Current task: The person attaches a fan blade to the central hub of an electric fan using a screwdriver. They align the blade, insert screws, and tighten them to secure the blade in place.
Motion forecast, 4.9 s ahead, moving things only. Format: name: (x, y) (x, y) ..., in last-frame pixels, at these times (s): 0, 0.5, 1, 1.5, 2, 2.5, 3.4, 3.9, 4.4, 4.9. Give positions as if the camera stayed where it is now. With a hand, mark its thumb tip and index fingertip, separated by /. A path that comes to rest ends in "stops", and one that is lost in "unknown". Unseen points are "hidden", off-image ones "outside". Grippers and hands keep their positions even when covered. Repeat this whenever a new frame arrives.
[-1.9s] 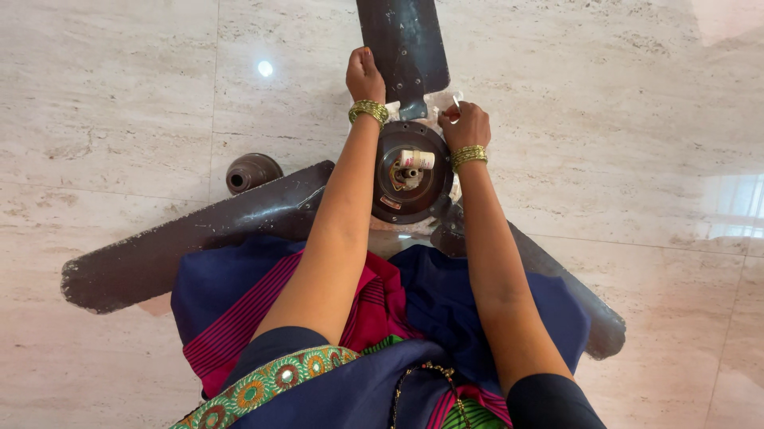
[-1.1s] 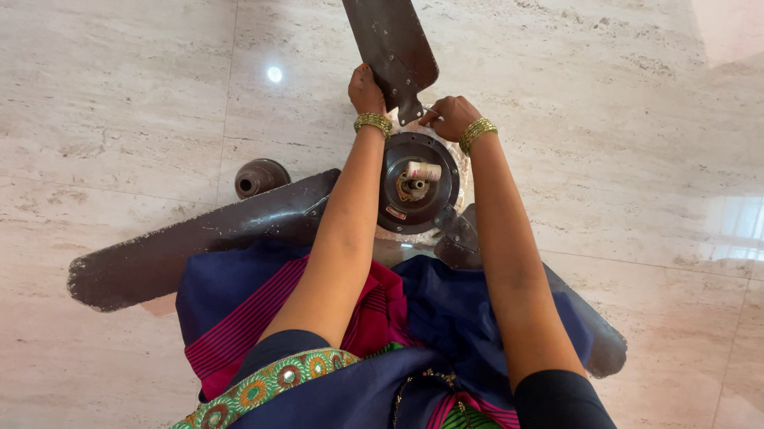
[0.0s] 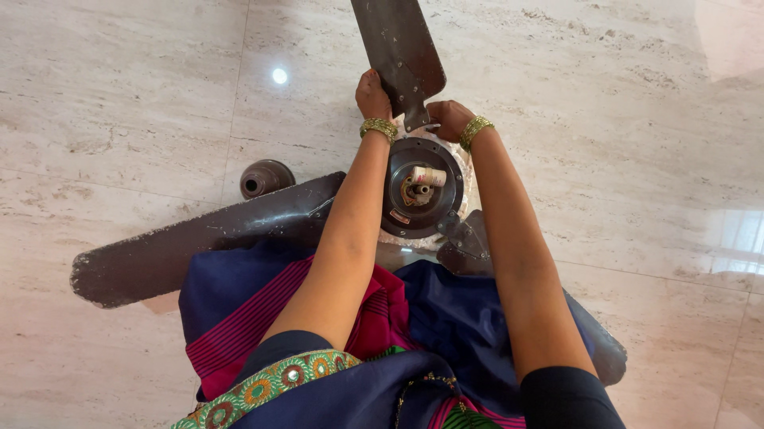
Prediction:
dark brown fan blade: (398, 50) (397, 50) (358, 50) (312, 78) (285, 80) (316, 77) (310, 70) (320, 67) (325, 69) (333, 72)
black-handled screwdriver: (434, 126) (441, 124) (447, 122) (473, 126) (449, 105) (445, 108) (461, 118) (462, 119) (463, 119) (489, 101)
left hand: (372, 73)/(382, 69) (371, 72)/(381, 68) (332, 70)/(344, 68) (284, 116)/(301, 116) (261, 117)/(278, 114) (283, 108)/(298, 102) (279, 100)/(295, 94) (286, 99)/(300, 94) (289, 100)/(303, 95) (295, 104)/(309, 100)
right hand: (430, 128)/(435, 121) (441, 110)/(446, 122) (447, 126)/(441, 126) (449, 129)/(448, 130) (451, 117)/(441, 124) (437, 115)/(438, 115) (452, 123)/(469, 128) (461, 127)/(462, 124) stops

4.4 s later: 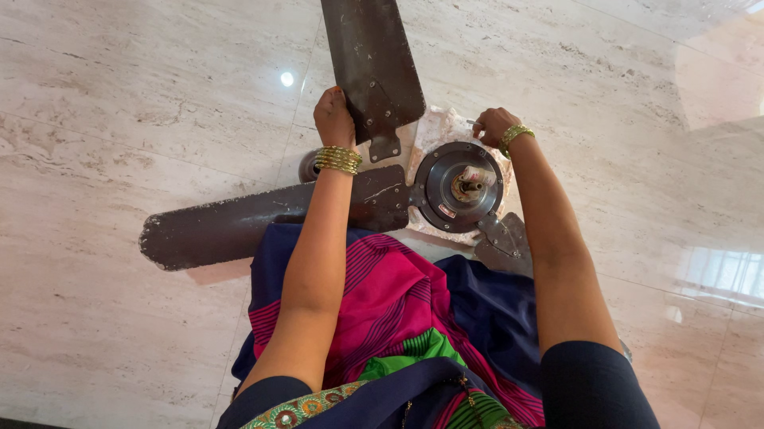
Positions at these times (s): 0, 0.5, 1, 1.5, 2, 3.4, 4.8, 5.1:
dark brown fan blade: (374, 67) (380, 70) (397, 78) (402, 104) (405, 110) (454, 69) (463, 83) (464, 83)
black-handled screwdriver: (482, 131) (508, 116) (503, 136) (478, 210) (467, 212) (510, 136) (475, 137) (468, 136)
small metal screw: hidden hidden hidden hidden hidden (484, 136) (460, 130) (458, 131)
left hand: (337, 91)/(350, 88) (342, 95)/(354, 93) (356, 98)/(365, 101) (366, 106)/(373, 114) (368, 110)/(375, 117) (423, 68)/(424, 72) (435, 72)/(432, 77) (436, 72)/(433, 77)
right hand: (483, 140)/(476, 136) (478, 140)/(478, 137) (491, 151)/(497, 149) (470, 221)/(473, 217) (463, 221)/(463, 206) (488, 137)/(488, 136) (465, 135)/(466, 127) (461, 134)/(460, 129)

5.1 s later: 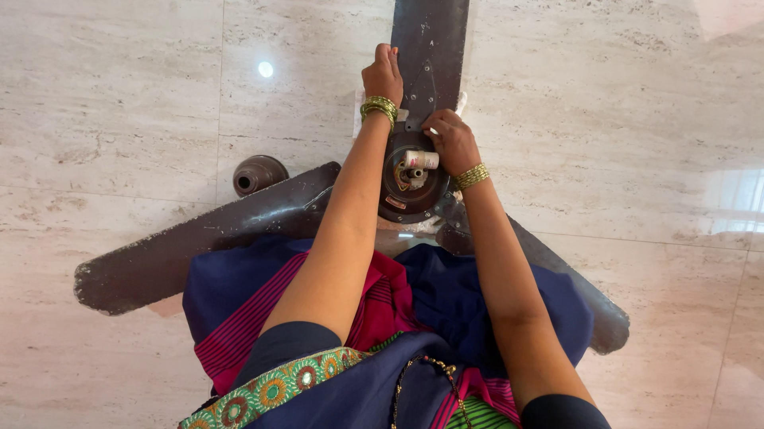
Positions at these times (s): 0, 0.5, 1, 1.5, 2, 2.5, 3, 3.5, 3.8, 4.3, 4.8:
right hand: (428, 130)/(425, 126) (430, 132)/(424, 128) (439, 130)/(428, 122) (431, 131)/(423, 127) (432, 132)/(426, 125) (433, 134)/(432, 125) (434, 134)/(427, 126) (430, 131)/(431, 126) (431, 130)/(433, 125) (445, 133)/(433, 127) (432, 133)/(430, 127)

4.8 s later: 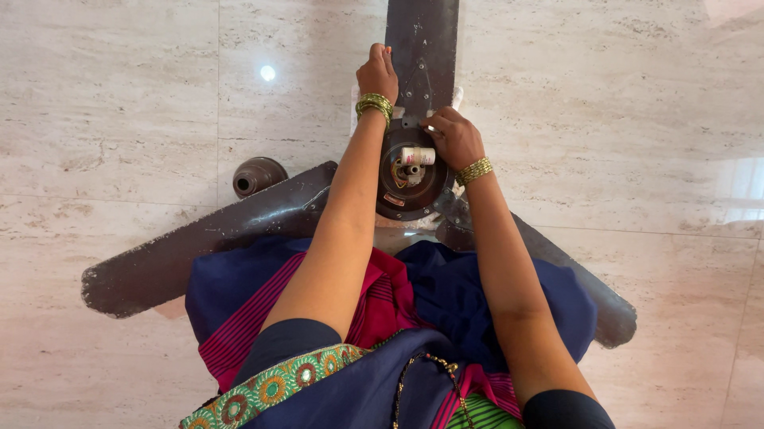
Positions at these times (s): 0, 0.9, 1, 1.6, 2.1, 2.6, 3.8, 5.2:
small metal screw: hidden hidden hidden (424, 136) (409, 125) stops
right hand: (428, 129)/(426, 124) (439, 223)/(427, 210) (439, 226)/(428, 216) (427, 133)/(434, 131) (413, 125)/(412, 118) (418, 129)/(407, 126) (425, 128)/(402, 124) (409, 126)/(409, 120)

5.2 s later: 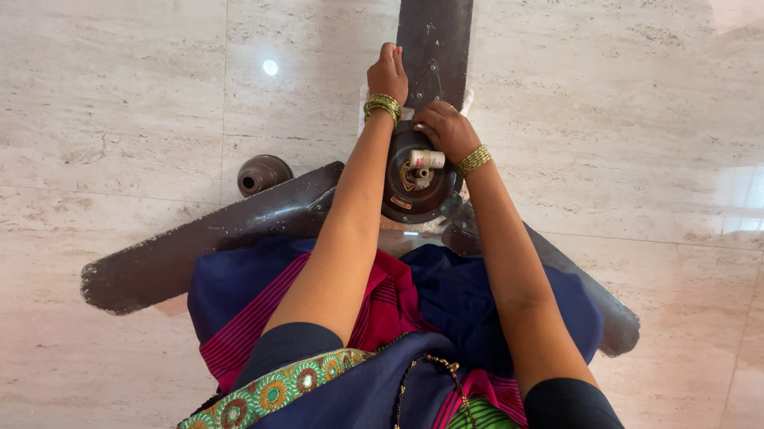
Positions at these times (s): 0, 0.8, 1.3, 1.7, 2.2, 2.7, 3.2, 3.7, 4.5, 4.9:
right hand: (417, 126)/(417, 120) (434, 130)/(415, 125) (433, 129)/(416, 122) (420, 125)/(419, 122) (426, 128)/(416, 123) (426, 127)/(417, 123) (428, 129)/(412, 126) (431, 126)/(416, 122) (419, 124)/(418, 121) (419, 123)/(418, 120)

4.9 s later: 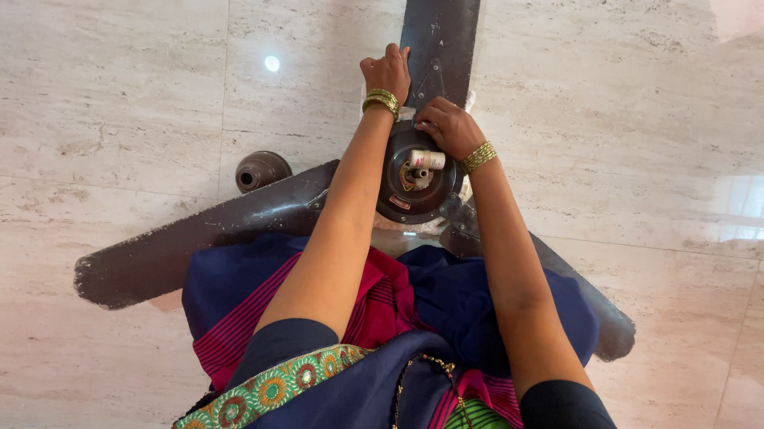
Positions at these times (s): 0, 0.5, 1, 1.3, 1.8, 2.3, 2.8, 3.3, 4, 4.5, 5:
black-handled screwdriver: hidden (444, 127) (439, 125) (467, 131) (451, 113) (442, 120) (438, 121) (438, 121) (419, 124) (432, 118) (433, 113)
right hand: (421, 125)/(420, 122) (424, 122)/(430, 118) (434, 127)/(433, 126) (448, 122)/(459, 101) (454, 112)/(451, 109) (441, 119)/(441, 114) (437, 126)/(439, 116) (436, 125)/(438, 117) (416, 131)/(421, 119) (410, 114)/(425, 115) (413, 110)/(438, 116)

